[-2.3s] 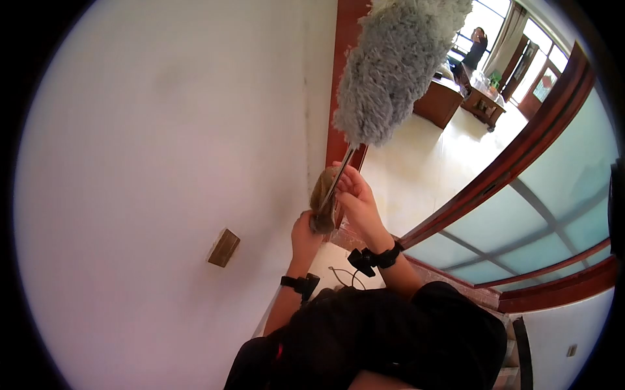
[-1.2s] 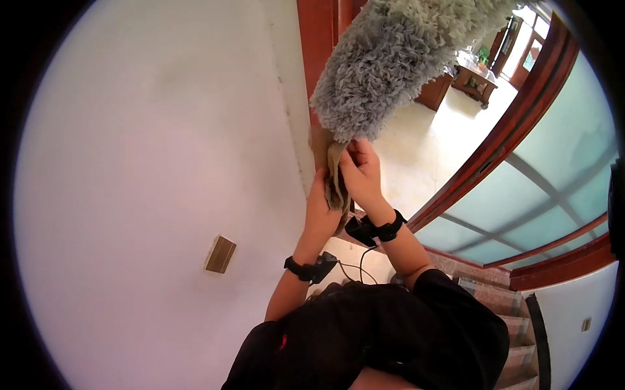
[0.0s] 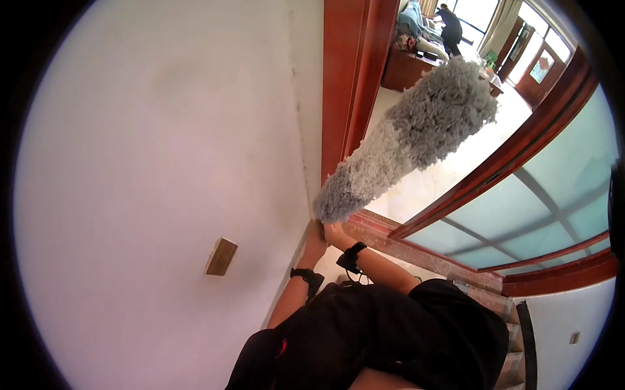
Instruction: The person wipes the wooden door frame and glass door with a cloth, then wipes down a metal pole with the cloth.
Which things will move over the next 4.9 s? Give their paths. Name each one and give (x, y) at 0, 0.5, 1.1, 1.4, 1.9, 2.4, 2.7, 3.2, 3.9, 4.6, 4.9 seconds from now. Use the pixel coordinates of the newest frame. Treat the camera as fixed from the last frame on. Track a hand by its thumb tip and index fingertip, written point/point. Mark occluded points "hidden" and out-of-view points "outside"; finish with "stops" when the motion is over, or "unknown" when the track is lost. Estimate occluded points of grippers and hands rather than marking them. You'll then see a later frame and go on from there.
gray fluffy duster with metal pole: (335, 203) (329, 226) (372, 193) (413, 173) (402, 184) (414, 190) (427, 183) (441, 164) (403, 185) (417, 179) (412, 172)
brown cloth: (320, 230) (330, 232) (343, 236) (359, 223) (356, 236) (367, 235) (378, 234) (384, 226) (355, 243) (366, 243) (363, 236)
left hand: (330, 231)/(325, 217) (320, 250)/(316, 235) (333, 249)/(327, 235) (324, 256)/(322, 255) (334, 250)/(327, 253) (348, 254)/(342, 252) (351, 256)/(344, 259) (329, 275)/(323, 280) (329, 267)/(321, 274) (309, 295)/(303, 300) (306, 290)/(303, 294)
right hand: (320, 219)/(318, 210) (311, 241)/(309, 227) (363, 202)/(356, 206) (411, 180)/(400, 183) (390, 198)/(378, 202) (401, 198)/(394, 207) (417, 188)/(410, 196) (436, 168)/(427, 175) (398, 192)/(388, 203) (413, 184)/(403, 188) (405, 181)/(395, 183)

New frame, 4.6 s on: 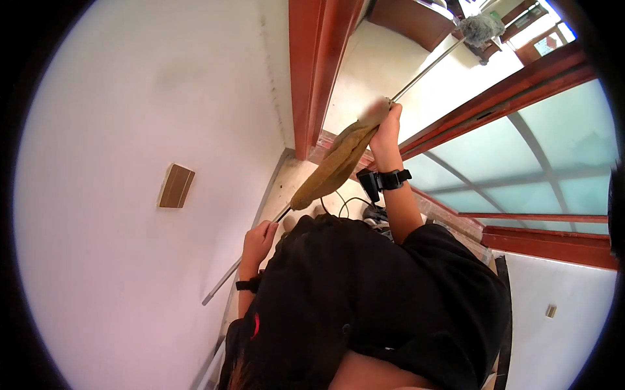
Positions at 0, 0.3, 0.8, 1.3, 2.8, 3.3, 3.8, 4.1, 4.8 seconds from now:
gray fluffy duster with metal pole: (398, 96) (392, 86) (373, 103) (418, 124) (488, 242) (520, 296) (508, 290) (496, 270) (522, 282)
brown cloth: (338, 164) (332, 153) (323, 164) (351, 171) (438, 226) (486, 278) (482, 274) (467, 257) (484, 258)
left hand: (275, 224)/(270, 231) (272, 219)/(269, 224) (274, 217)/(276, 217) (299, 213)/(299, 213) (402, 225)/(400, 222) (394, 233)/(390, 229) (417, 236)/(414, 234) (433, 240)/(428, 236) (432, 231)/(431, 227)
right hand: (393, 101)/(381, 103) (384, 94)/(371, 94) (355, 116)/(340, 123) (386, 152)/(370, 144) (483, 240)/(478, 231) (516, 294)/(515, 286) (506, 288)/(503, 278) (491, 269)/(489, 258) (517, 279)/(518, 267)

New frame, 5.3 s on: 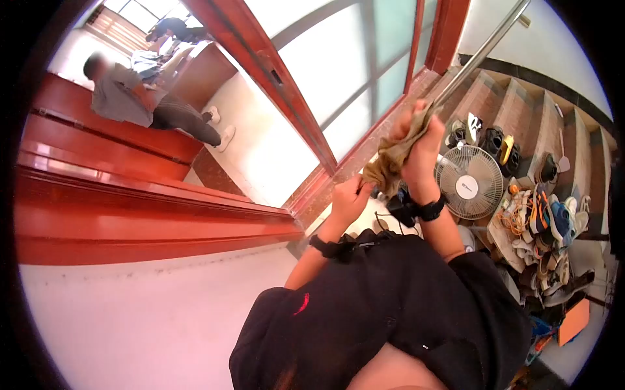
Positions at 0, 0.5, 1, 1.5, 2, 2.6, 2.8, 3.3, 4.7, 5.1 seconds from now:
gray fluffy duster with metal pole: (447, 94) (460, 96) (510, 75) (463, 109) (463, 107) (436, 113) (444, 112) (475, 96) (517, 97) (509, 95)
brown cloth: (393, 158) (399, 167) (433, 145) (395, 181) (402, 182) (402, 170) (402, 172) (408, 171) (372, 193) (357, 203)
left hand: (373, 181)/(363, 186) (389, 190)/(385, 185) (382, 208)/(365, 220) (397, 192)/(396, 183) (390, 209)/(392, 178) (408, 187)/(409, 171) (410, 189)/(410, 177) (400, 187)/(401, 169) (370, 199)/(368, 181) (356, 208)/(356, 195)
right hand: (434, 112)/(410, 106) (444, 115)/(426, 118) (496, 94)/(478, 94) (429, 142)/(417, 142) (437, 141)/(426, 140) (419, 158)/(407, 141) (451, 143)/(426, 117) (477, 104)/(451, 111) (532, 107)/(504, 107) (536, 96)/(511, 97)

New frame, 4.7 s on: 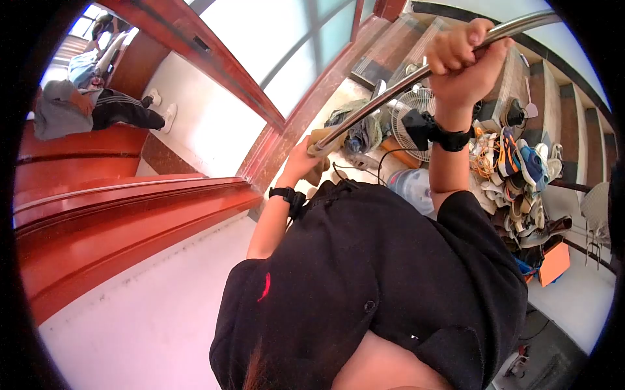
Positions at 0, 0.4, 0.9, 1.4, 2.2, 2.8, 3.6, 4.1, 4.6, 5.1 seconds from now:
gray fluffy duster with metal pole: (488, 37) (482, 31) (476, 31) (451, 65) (433, 47) (428, 53) (437, 49) (477, 49) (492, 52) (483, 53)
brown cloth: (322, 148) (308, 161) (294, 153) (306, 179) (353, 108) (338, 156) (353, 143) (336, 155) (330, 165) (321, 168)
left hand: (320, 155)/(316, 135) (307, 166)/(305, 152) (299, 155)/(292, 147) (304, 180)/(301, 167) (367, 127)/(349, 108) (352, 153)/(340, 148) (375, 137)/(362, 134) (353, 155)/(341, 148) (343, 164)/(332, 162) (337, 163)/(329, 163)
right hand: (513, 47)/(477, 43) (518, 36)/(486, 33) (510, 30)/(481, 27) (542, 45)/(515, 16) (444, 54)/(408, 62) (506, 39)/(467, 20) (455, 67)/(416, 44) (487, 50)/(455, 56) (502, 53)/(474, 54) (508, 45)/(482, 38)

